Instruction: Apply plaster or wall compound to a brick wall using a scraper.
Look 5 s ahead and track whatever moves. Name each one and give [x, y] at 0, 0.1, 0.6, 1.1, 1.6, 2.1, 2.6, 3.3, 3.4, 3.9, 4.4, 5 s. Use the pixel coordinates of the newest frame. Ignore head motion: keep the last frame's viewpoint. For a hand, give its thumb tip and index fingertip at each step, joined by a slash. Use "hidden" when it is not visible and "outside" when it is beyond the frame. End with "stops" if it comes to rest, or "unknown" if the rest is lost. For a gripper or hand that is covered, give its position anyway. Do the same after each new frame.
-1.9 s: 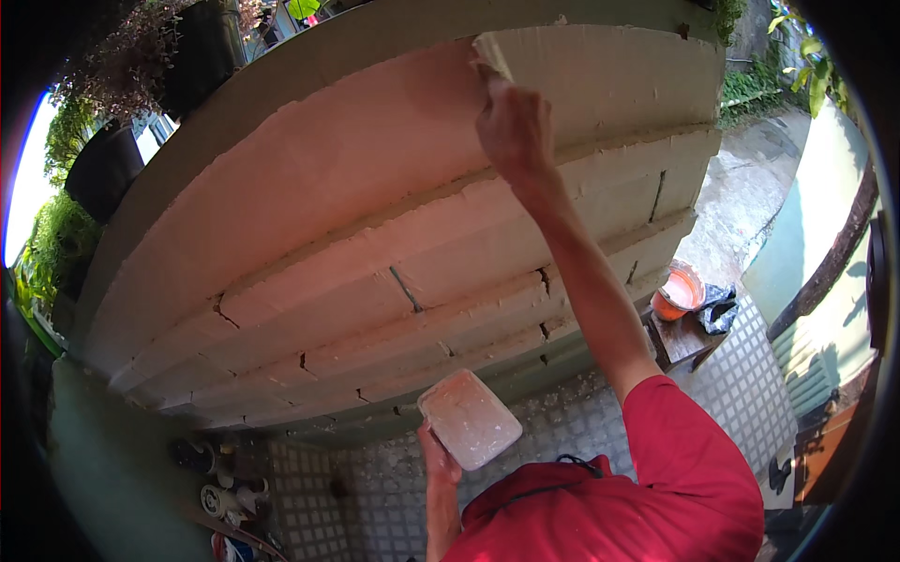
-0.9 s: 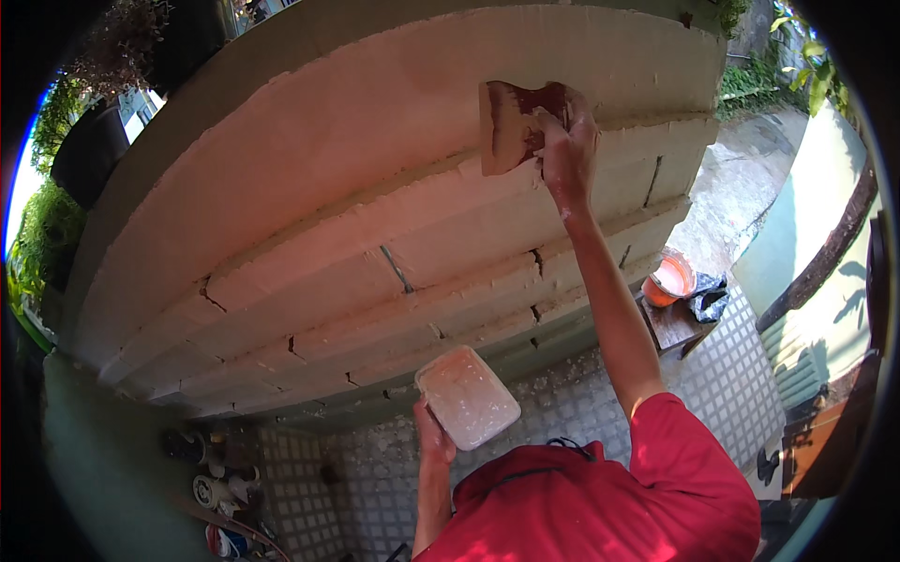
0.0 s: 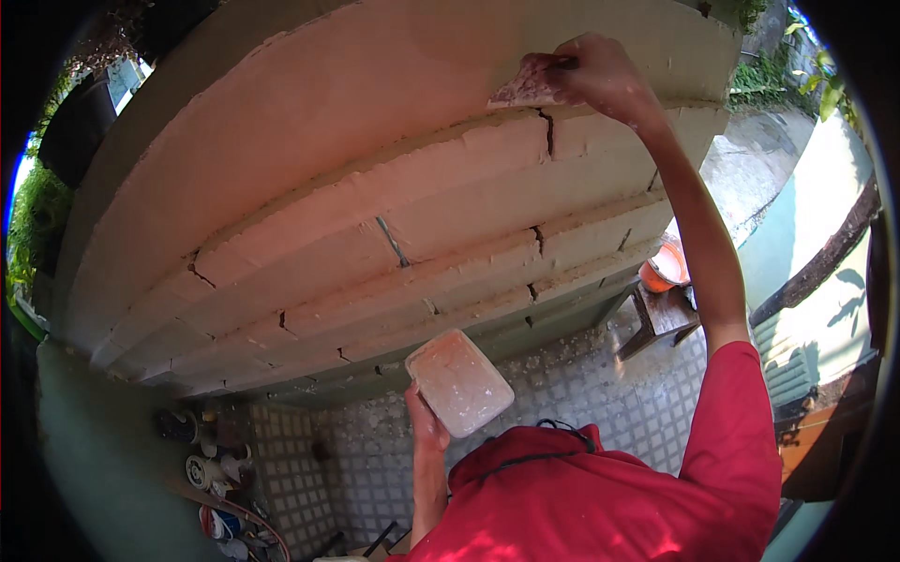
red plastic scraper: [532, 83] [530, 85] [512, 49] [520, 67] [530, 53] [554, 56] [552, 67] [504, 41] [502, 85] [490, 107] [477, 107] [468, 78]
left hand: [414, 377]/[435, 361] [414, 378]/[435, 362] [412, 381]/[429, 364] [420, 382]/[439, 366] [415, 385]/[433, 367] [416, 382]/[435, 366] [418, 383]/[436, 366] [419, 385]/[437, 368] [416, 386]/[434, 369] [411, 390]/[429, 373] [409, 392]/[429, 374] [405, 397]/[424, 379]
right hand: [551, 74]/[553, 66] [544, 73]/[547, 66] [536, 46]/[542, 38] [539, 59]/[544, 57] [548, 53]/[558, 53] [567, 57]/[574, 58] [559, 57]/[571, 59] [520, 52]/[532, 53] [516, 75]/[526, 76] [499, 91]/[512, 88] [491, 96]/[500, 91] [485, 67]/[493, 60]

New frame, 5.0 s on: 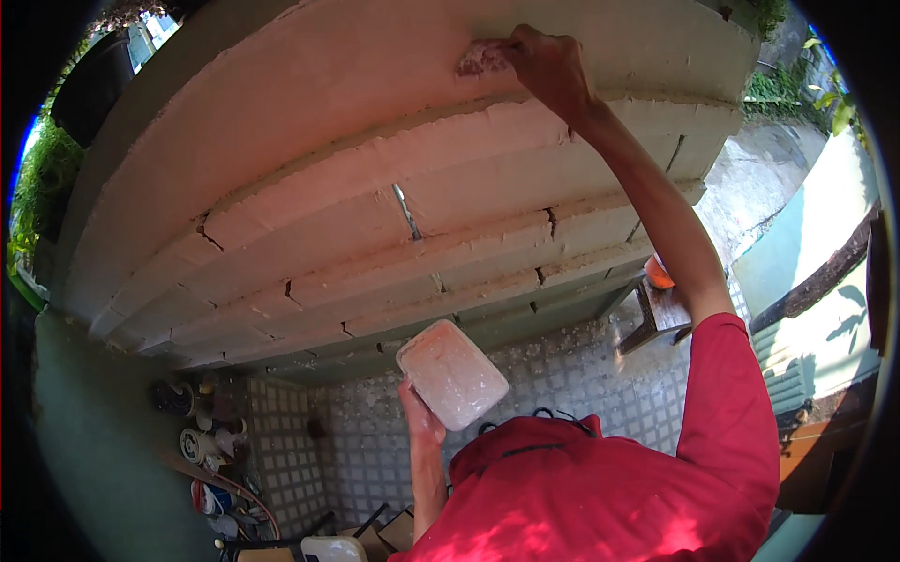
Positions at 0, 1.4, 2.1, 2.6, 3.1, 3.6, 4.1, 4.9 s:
red plastic scraper: [488, 58] [574, 56] [578, 53] [576, 31] [522, 65] [525, 49] [511, 81] [507, 80]
white rectangular plaster tub: [453, 374] [463, 363] [464, 363] [465, 363] [467, 361] [464, 366] [461, 369] [446, 383]
left hand: [408, 373]/[427, 356] [419, 357]/[437, 342] [419, 359]/[438, 343] [420, 358]/[438, 343] [423, 355]/[441, 339] [420, 363]/[438, 346] [416, 364]/[436, 348] [402, 380]/[422, 364]
right hand: [505, 49]/[513, 43] [594, 42]/[604, 44] [597, 43]/[608, 44] [591, 35]/[603, 38] [534, 47]/[544, 47] [550, 66]/[544, 42] [536, 111]/[524, 85] [527, 46]/[522, 44]

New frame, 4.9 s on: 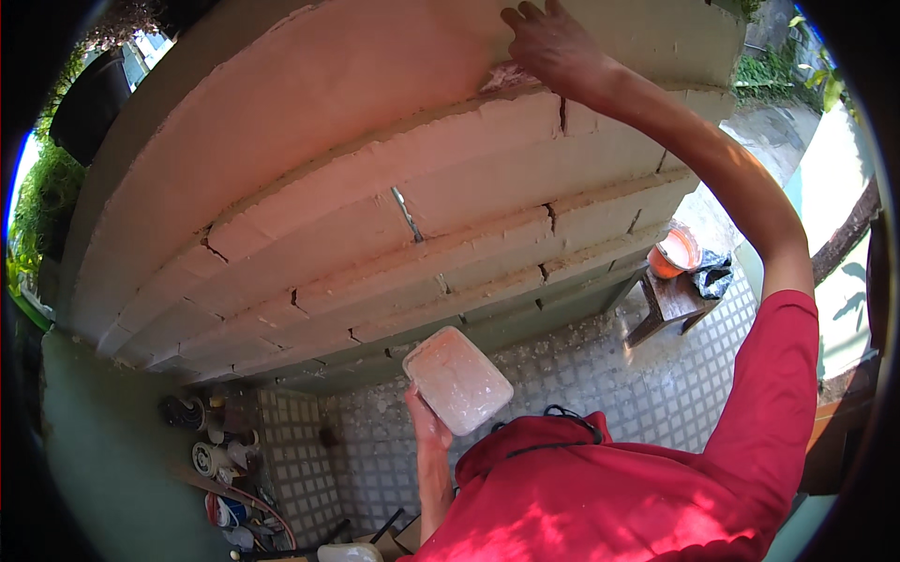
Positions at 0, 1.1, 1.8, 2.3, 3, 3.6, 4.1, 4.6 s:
red plastic scraper: [508, 76] [480, 21] [505, 63] [484, 11] [593, 26] [455, 61] [515, 41] [586, 60]
white rectangular plaster tub: [458, 379] [459, 375] [460, 390] [468, 386] [467, 376] [447, 387] [441, 392] [447, 396]
left hand: [414, 378]/[434, 361] [415, 374]/[433, 357] [415, 392]/[434, 372] [424, 386]/[441, 366] [426, 375]/[443, 357] [404, 382]/[424, 366] [397, 386]/[418, 370] [403, 390]/[425, 375]
right hand: [525, 41]/[520, 40] [499, 7]/[492, 2] [533, 49]/[510, 41] [507, 4]/outside [599, 27]/[609, 36] [466, 79]/[464, 70] [511, 63]/[506, 58] [585, 66]/[581, 78]

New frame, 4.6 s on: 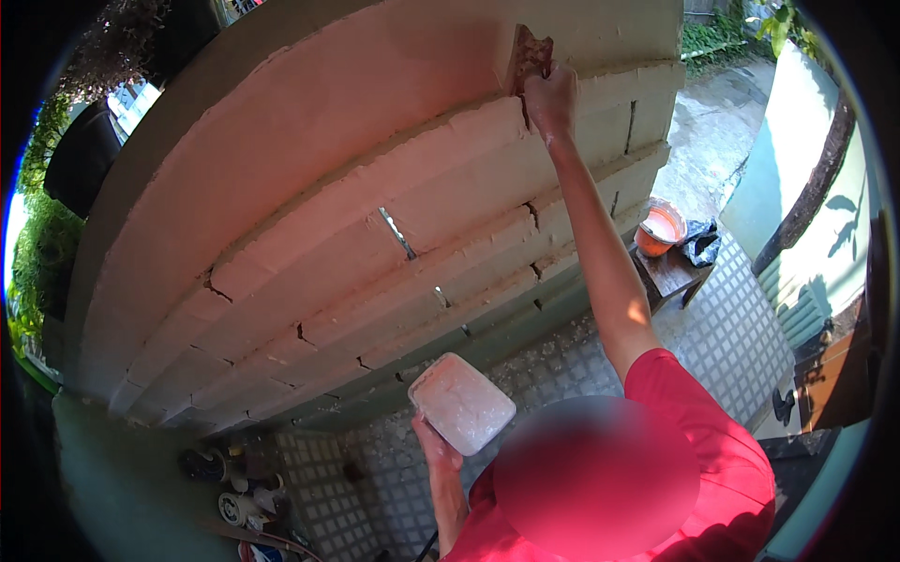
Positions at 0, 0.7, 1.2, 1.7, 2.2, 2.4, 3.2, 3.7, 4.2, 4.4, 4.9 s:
red plastic scraper: [529, 59] [502, 92] [462, 82] [451, 67] [504, 46] [476, 51] [379, 95] [369, 79] [420, 23] [367, 33] [384, 81]
white rectangular plaster tub: [463, 403] [446, 408] [476, 393] [481, 387] [498, 386] [494, 392] [438, 405] [432, 402] [430, 413] [431, 412] [437, 400]
left hand: [419, 405]/[437, 387] [403, 409]/[421, 390] [434, 397]/[448, 378] [440, 396]/[454, 376] [456, 396]/[469, 375] [452, 400]/[465, 380] [396, 407]/[413, 388] [392, 404]/[407, 386] [390, 419]/[407, 399] [390, 418]/[405, 397] [397, 404]/[413, 386]
right hand: [528, 64]/[528, 77] [507, 98]/[485, 90] [486, 68]/[465, 76] [470, 49]/[452, 51] [515, 54]/[512, 47] [479, 77]/[474, 69] [395, 99]/[389, 89] [396, 72]/[392, 54] [427, 12]/[428, 3] [396, 40]/[373, 31] [406, 102]/[392, 90]

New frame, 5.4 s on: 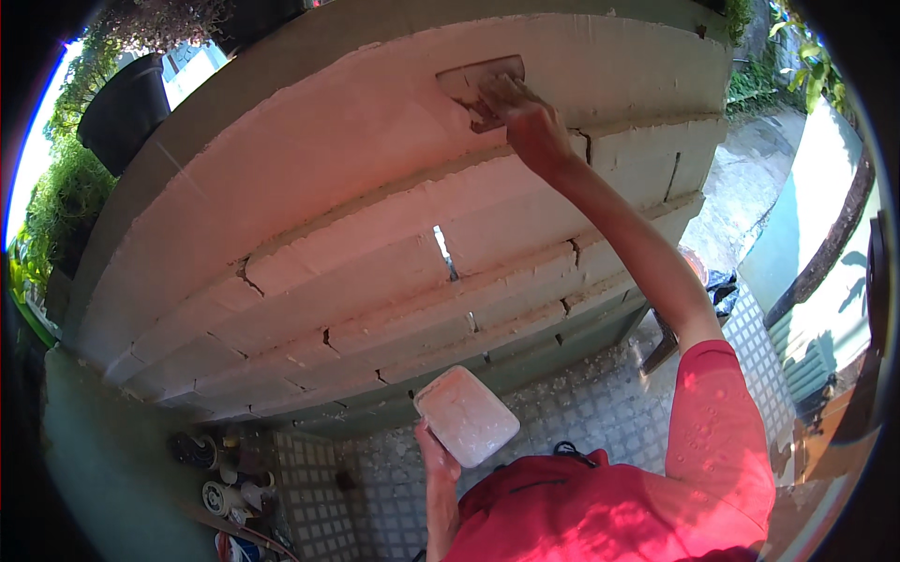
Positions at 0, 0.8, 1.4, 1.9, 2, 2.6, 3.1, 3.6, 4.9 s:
red plastic scraper: [482, 89] [489, 108] [476, 141] [504, 42] [533, 45] [350, 110] [456, 71] [490, 158] [484, 433]
white rectangular plaster tub: [467, 416] [469, 421] [476, 426] [460, 436] [460, 435] [454, 437] [445, 442] [455, 440] [487, 436]
left hand: [424, 415]/[442, 398] [427, 419]/[445, 403] [433, 425]/[450, 408] [419, 437]/[435, 419] [418, 437]/[433, 418] [414, 435]/[430, 418] [405, 441]/[423, 424] [413, 438]/[430, 420] [449, 430]/[464, 418]
right hand: [505, 107]/[485, 88] [518, 132]/[503, 115] [509, 136]/[491, 133] [533, 58]/[517, 48] [549, 66]/[539, 54] [387, 132]/[377, 125] [489, 90]/[473, 74] [511, 178]/[491, 166] [488, 431]/[487, 423]

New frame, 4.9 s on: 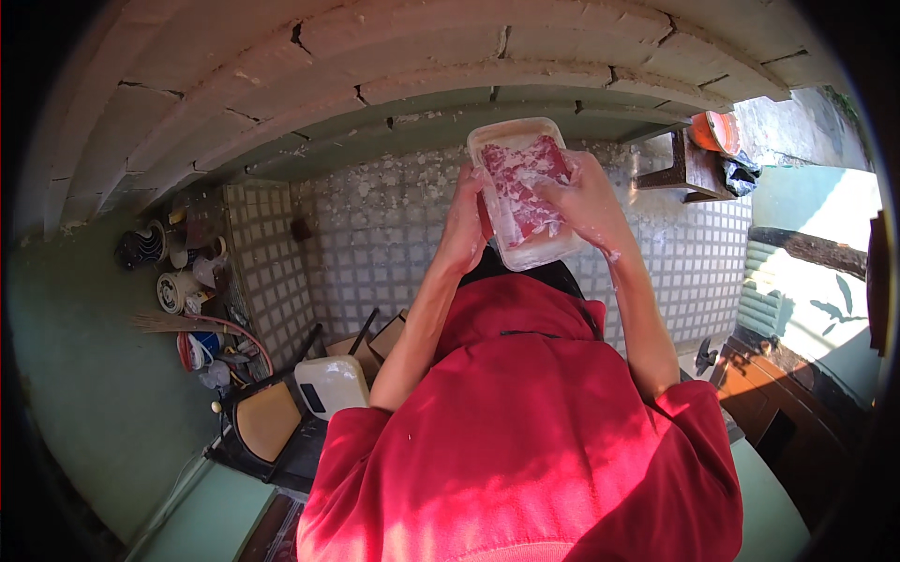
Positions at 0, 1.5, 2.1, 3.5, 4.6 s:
red plastic scraper: [529, 188] [544, 174] [549, 171] [549, 170] hidden
white rectangular plaster tub: [526, 194] [537, 178] [544, 175] [524, 173] [472, 111]
left hand: [477, 172]/[495, 159] [489, 147]/[514, 145] [507, 154]/[513, 136] [474, 132]/[506, 138] [404, 85]/[445, 77]
right hand: [539, 188]/[534, 176] [554, 175]/[543, 160] [556, 171]/[545, 156] [561, 166]/[553, 151] unknown

